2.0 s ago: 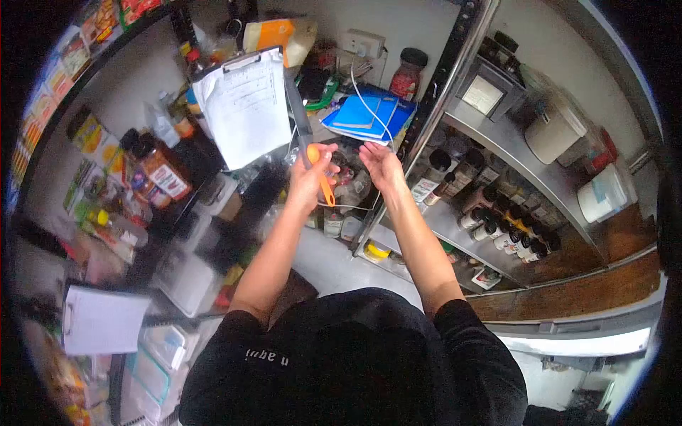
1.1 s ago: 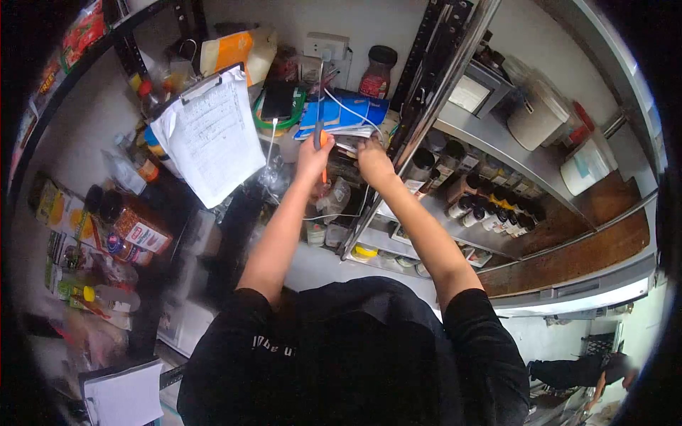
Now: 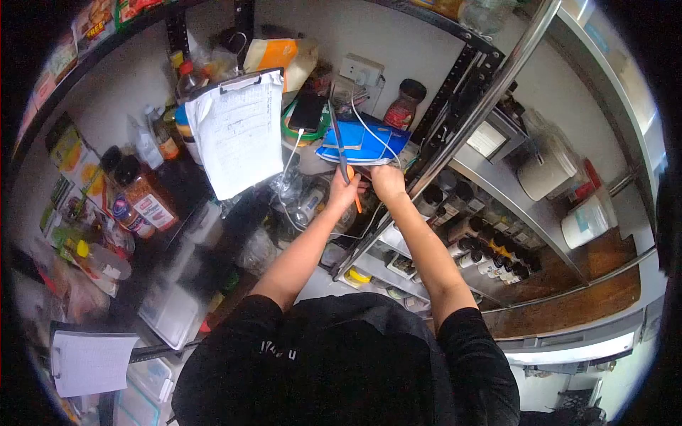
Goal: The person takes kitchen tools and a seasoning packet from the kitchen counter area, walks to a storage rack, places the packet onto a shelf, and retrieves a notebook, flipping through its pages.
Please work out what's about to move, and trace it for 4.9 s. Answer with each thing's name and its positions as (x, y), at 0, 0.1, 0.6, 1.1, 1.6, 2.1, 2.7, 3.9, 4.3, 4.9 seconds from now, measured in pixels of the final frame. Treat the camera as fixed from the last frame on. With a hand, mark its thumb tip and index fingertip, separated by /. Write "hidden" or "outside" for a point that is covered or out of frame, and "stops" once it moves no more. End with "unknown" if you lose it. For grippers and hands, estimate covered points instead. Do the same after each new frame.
orange-handled kitchen knife: (340, 149) (342, 150) (344, 176) (361, 177) (341, 162) (247, 207) (312, 236) hidden hidden hidden
red spiral notebook: hidden hidden hidden hidden (361, 182) (301, 204) (370, 261) outside (431, 419) (427, 388)
left hand: (358, 175)/(353, 164) (358, 175)/(353, 165) (352, 183)/(350, 171) (360, 189)/(358, 178) (354, 192)/(354, 185) (280, 233)/(278, 224) (329, 261)/(328, 260) unknown
right hand: (376, 175)/(377, 176) (376, 176)/(377, 176) (374, 174)/(375, 173) (370, 176)/(375, 172) (374, 172)/(375, 171) (360, 186)/(366, 178) (379, 278)/(383, 263) outside outside (411, 410)/(445, 413)

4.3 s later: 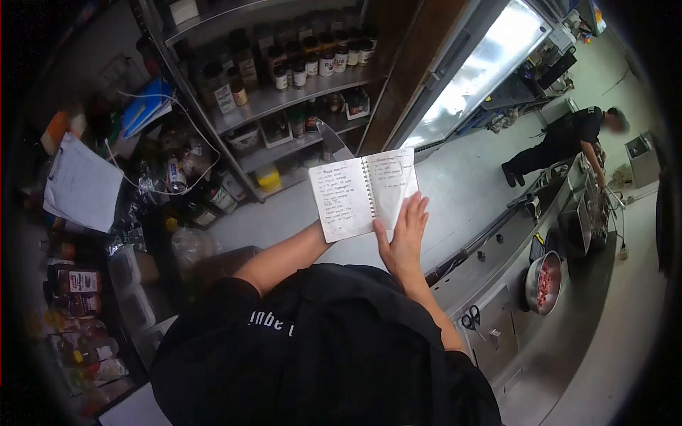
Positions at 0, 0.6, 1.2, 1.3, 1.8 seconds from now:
red spiral notebook: (367, 194) (319, 171) (298, 166) (297, 166) hidden
right hand: (373, 224)/(406, 196) (333, 202)/(363, 173) (317, 196)/(348, 168) (312, 198)/(341, 167) (316, 193)/(331, 169)

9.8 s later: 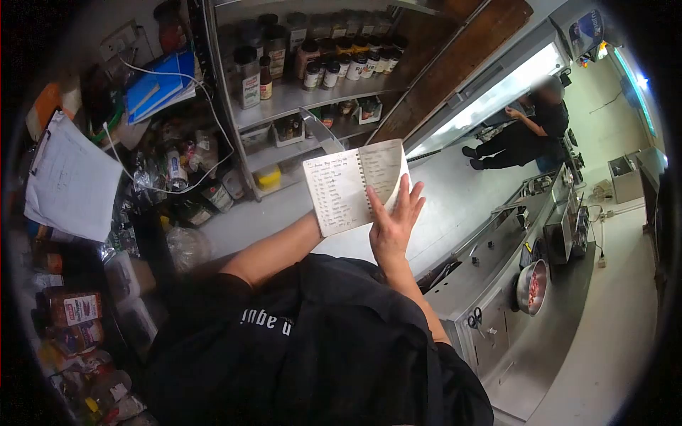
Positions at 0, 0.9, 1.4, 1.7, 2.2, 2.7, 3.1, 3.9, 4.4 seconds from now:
right hand: (381, 213)/(366, 194) (340, 224)/(356, 189) (351, 216)/(360, 192) (391, 203)/(409, 184) (404, 201)/(412, 201) (403, 203)/(407, 188) (371, 212)/(365, 198) (345, 237)/(358, 201) (404, 197)/(413, 186)

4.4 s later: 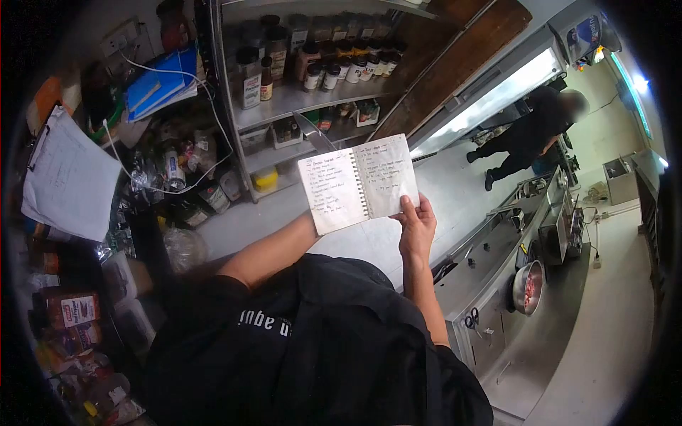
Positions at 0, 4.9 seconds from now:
red spiral notebook: (358, 183) (388, 189)

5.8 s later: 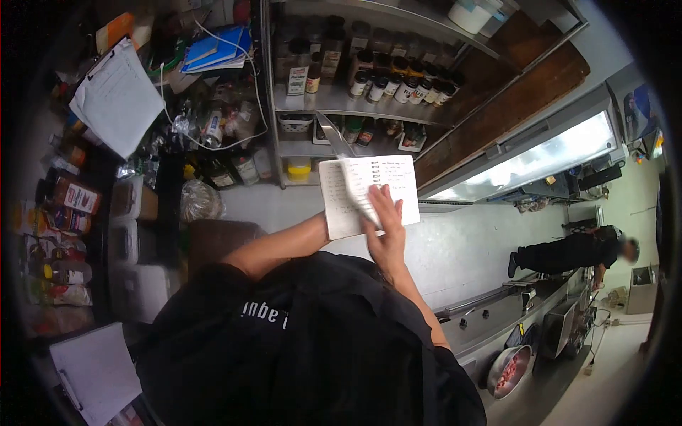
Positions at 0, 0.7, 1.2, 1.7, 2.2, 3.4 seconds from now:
orange-handled kitchen knife: (340, 146) (366, 145) (357, 139) stops
red spiral notebook: (370, 196) (390, 192) (384, 191) stops
left hand: (363, 175)/(385, 179) (378, 174)/(402, 179) (379, 173)/(402, 177) unknown
right hand: (362, 221)/(377, 191) (358, 223)/(381, 189) (403, 213)/(414, 191) (369, 214)/(377, 190) (411, 208)/(415, 197) (353, 214)/(374, 183)

